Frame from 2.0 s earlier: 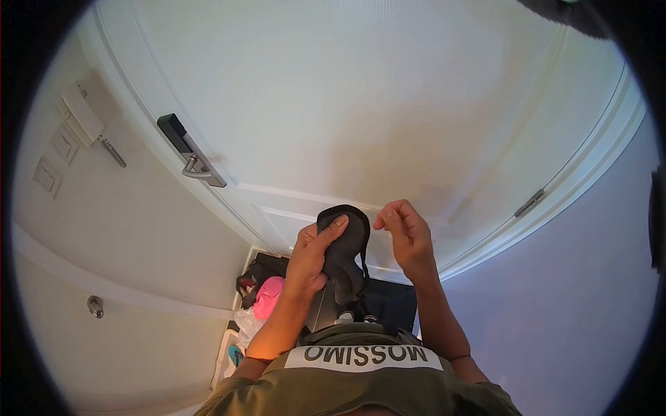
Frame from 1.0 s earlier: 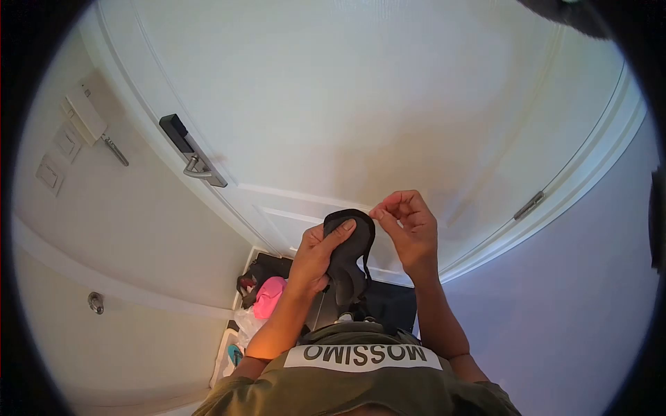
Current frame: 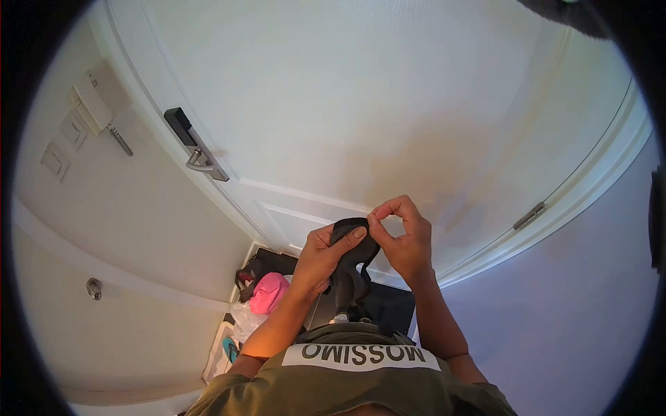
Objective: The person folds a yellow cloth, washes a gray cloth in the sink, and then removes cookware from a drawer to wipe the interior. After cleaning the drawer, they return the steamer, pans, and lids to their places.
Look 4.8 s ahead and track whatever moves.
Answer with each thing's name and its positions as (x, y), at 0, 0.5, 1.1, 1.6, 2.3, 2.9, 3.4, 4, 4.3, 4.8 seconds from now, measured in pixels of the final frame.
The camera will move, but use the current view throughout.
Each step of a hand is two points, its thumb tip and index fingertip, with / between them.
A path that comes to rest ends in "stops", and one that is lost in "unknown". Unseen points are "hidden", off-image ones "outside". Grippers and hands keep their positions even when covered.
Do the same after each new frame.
dark gray cloth with yellow side: (353, 260) (337, 258) (334, 244) (301, 256) (327, 261) (318, 257) (319, 302) (237, 408) outside outside
left hand: (360, 230)/(366, 230) (328, 220)/(339, 227) (286, 272)/(285, 257) (269, 267)/(274, 248) (313, 266)/(315, 246) (304, 251)/(303, 238) (304, 291)/(297, 283) (237, 414)/(229, 402) outside outside
right hand: (375, 219)/(383, 215) (357, 216)/(365, 212) (390, 193)/(393, 200) (364, 238)/(351, 219) (352, 260)/(349, 229) (364, 254)/(365, 241) (320, 278)/(323, 278) (247, 404)/(240, 388) outside outside

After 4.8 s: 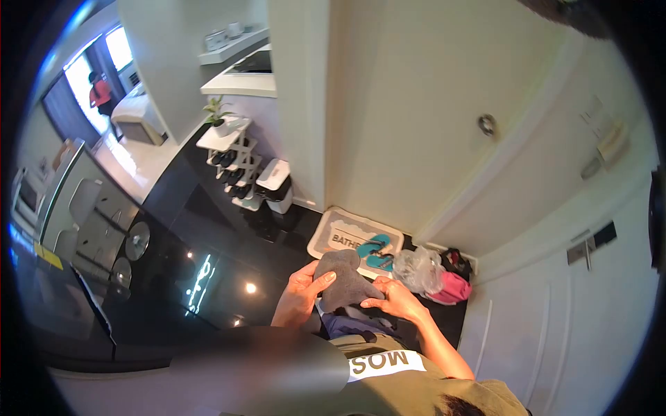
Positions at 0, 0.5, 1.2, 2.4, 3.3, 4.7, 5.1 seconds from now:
dark gray cloth with yellow side: (343, 281) (244, 205) (165, 133) (181, 64) (236, 37) (319, 22) (330, 28)
left hand: (332, 275)/(340, 263) (216, 197)/(217, 191) (144, 129)/(146, 127) (175, 60)/(176, 60) (237, 28)/(238, 28) (324, 19)/(325, 21) (335, 25)/(336, 29)
right hand: (363, 309)/(366, 294) (276, 214)/(283, 208) (187, 141)/(192, 138) (190, 64)/(192, 67) (239, 44)/(243, 41) (345, 29)/(350, 26) (345, 28)/(349, 26)

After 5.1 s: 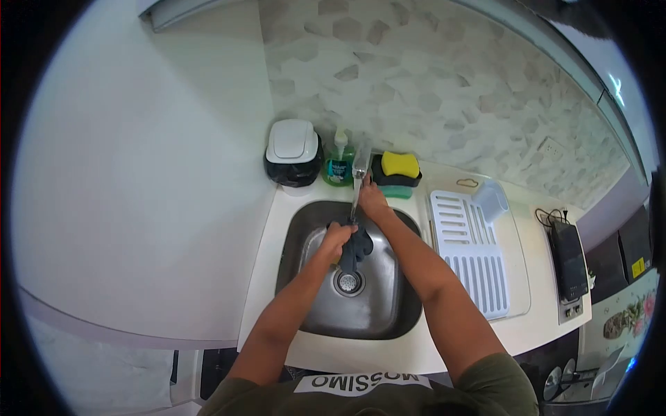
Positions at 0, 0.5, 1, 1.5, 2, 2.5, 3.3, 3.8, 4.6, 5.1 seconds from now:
dark gray cloth with yellow side: (355, 246) (355, 255) (341, 261) (351, 272) (359, 253) (341, 249) (354, 258) (359, 245) (347, 280) (355, 272)
left hand: (359, 224)/(351, 227) (356, 229)/(342, 231) (338, 241)/(342, 243) (347, 245)/(349, 252) (358, 233)/(350, 227) (333, 230)/(335, 232) (349, 245)/(346, 247) (357, 226)/(351, 229) (329, 266)/(345, 268) (346, 252)/(348, 252)
right hand: (362, 195)/(361, 177) (361, 200)/(360, 180) (344, 240)/(346, 240) (354, 242)/(358, 247) (365, 193)/(365, 188) (347, 244)/(350, 235) (368, 224)/(371, 222) (359, 216)/(360, 208) (343, 271)/(346, 266) (368, 246)/(367, 261)

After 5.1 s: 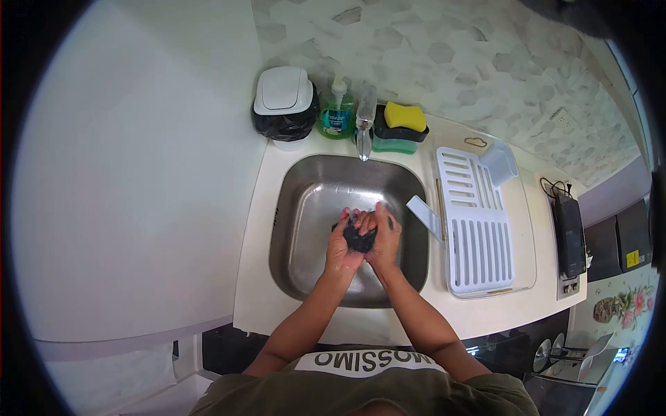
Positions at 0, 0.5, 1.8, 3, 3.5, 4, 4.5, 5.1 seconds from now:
dark gray cloth with yellow side: (358, 237) (367, 247) (363, 240) (375, 257) (368, 263) hidden hidden (367, 257)
left hand: (347, 214)/(349, 213) (373, 242)/(376, 242) (370, 249)/(368, 231) (389, 284)/(387, 283) (386, 279)/(384, 274) (382, 280)/(381, 274) (387, 277)/(390, 268) (376, 276)/(372, 274)
right hand: (373, 208)/(372, 225) (350, 204)/(364, 216) (360, 197)/(367, 220) (338, 234)/(345, 245) (342, 244)/(345, 251) (343, 243)/(348, 254) (344, 250)/(346, 247) (339, 257)/(341, 252)

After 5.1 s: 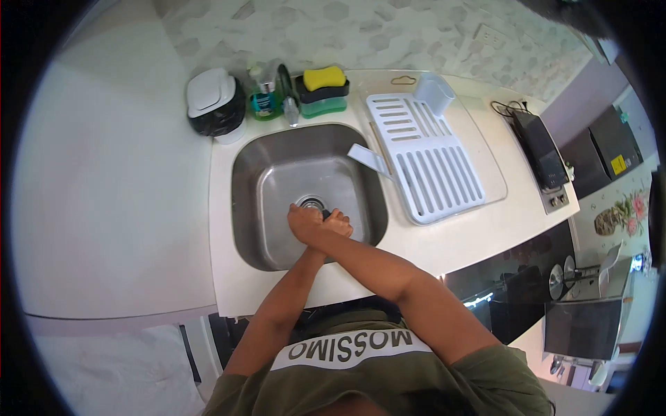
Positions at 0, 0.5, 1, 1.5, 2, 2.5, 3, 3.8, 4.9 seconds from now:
dark gray cloth with yellow side: (326, 215) (388, 224) (473, 236) (535, 280) (545, 294) (553, 275) (526, 250) (530, 263) (528, 287)
cookware drawer: hidden hidden hidden hidden (494, 245) (494, 245) (496, 242) (500, 259) (506, 292)
left hand: (342, 232)/(338, 232) (349, 238)/(353, 232) (464, 242)/(453, 224) (533, 285)/(533, 278) (543, 293)/(540, 295) (552, 273)/(551, 268) (504, 252)/(505, 240) (508, 269)/(507, 259) (506, 299)/(507, 295)
right hand: (296, 221)/(297, 215) (318, 223)/(316, 222) (480, 241)/(471, 223) (538, 281)/(537, 268) (551, 286)/(546, 273) (552, 266)/(547, 264) (521, 250)/(520, 234) (523, 266)/(523, 251) (526, 290)/(528, 282)

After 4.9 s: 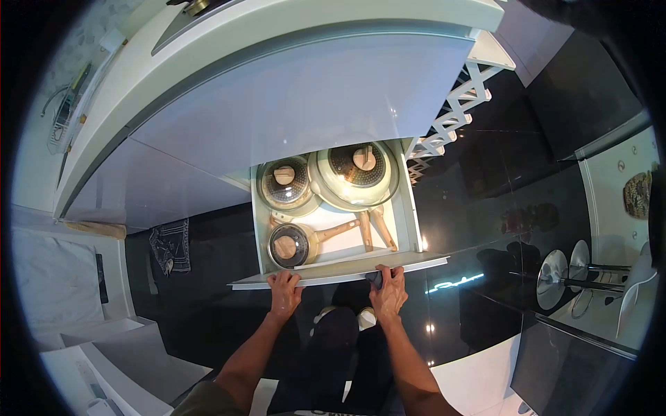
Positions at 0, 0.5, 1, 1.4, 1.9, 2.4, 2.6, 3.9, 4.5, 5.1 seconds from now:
dark gray cloth with yellow side: (379, 280) (377, 282) (374, 290) (130, 127) hidden hidden hidden hidden hidden hidden
large glass lid with wooden handle: (358, 170) (358, 170) (358, 170) (358, 170) (358, 170) (358, 170) (358, 170) (349, 221) (67, 227) (84, 125)
left hand: (301, 287)/(299, 280) (302, 288)/(299, 282) (300, 291)/(299, 285) (296, 292)/(295, 285) (297, 290)/(296, 284) (302, 292)/(299, 286) (302, 293)/(297, 282) (307, 246)/(305, 240) (276, 250)/(274, 248) (267, 251)/(265, 251)
right hand: (375, 285)/(381, 267) (375, 289)/(380, 272) (369, 289)/(379, 272) (93, 137)/(111, 86) (203, 178)/(207, 153) (381, 284)/(385, 267) (381, 284)/(384, 269) (362, 197)/(374, 204) (33, 220)/(40, 215) (76, 116)/(81, 112)

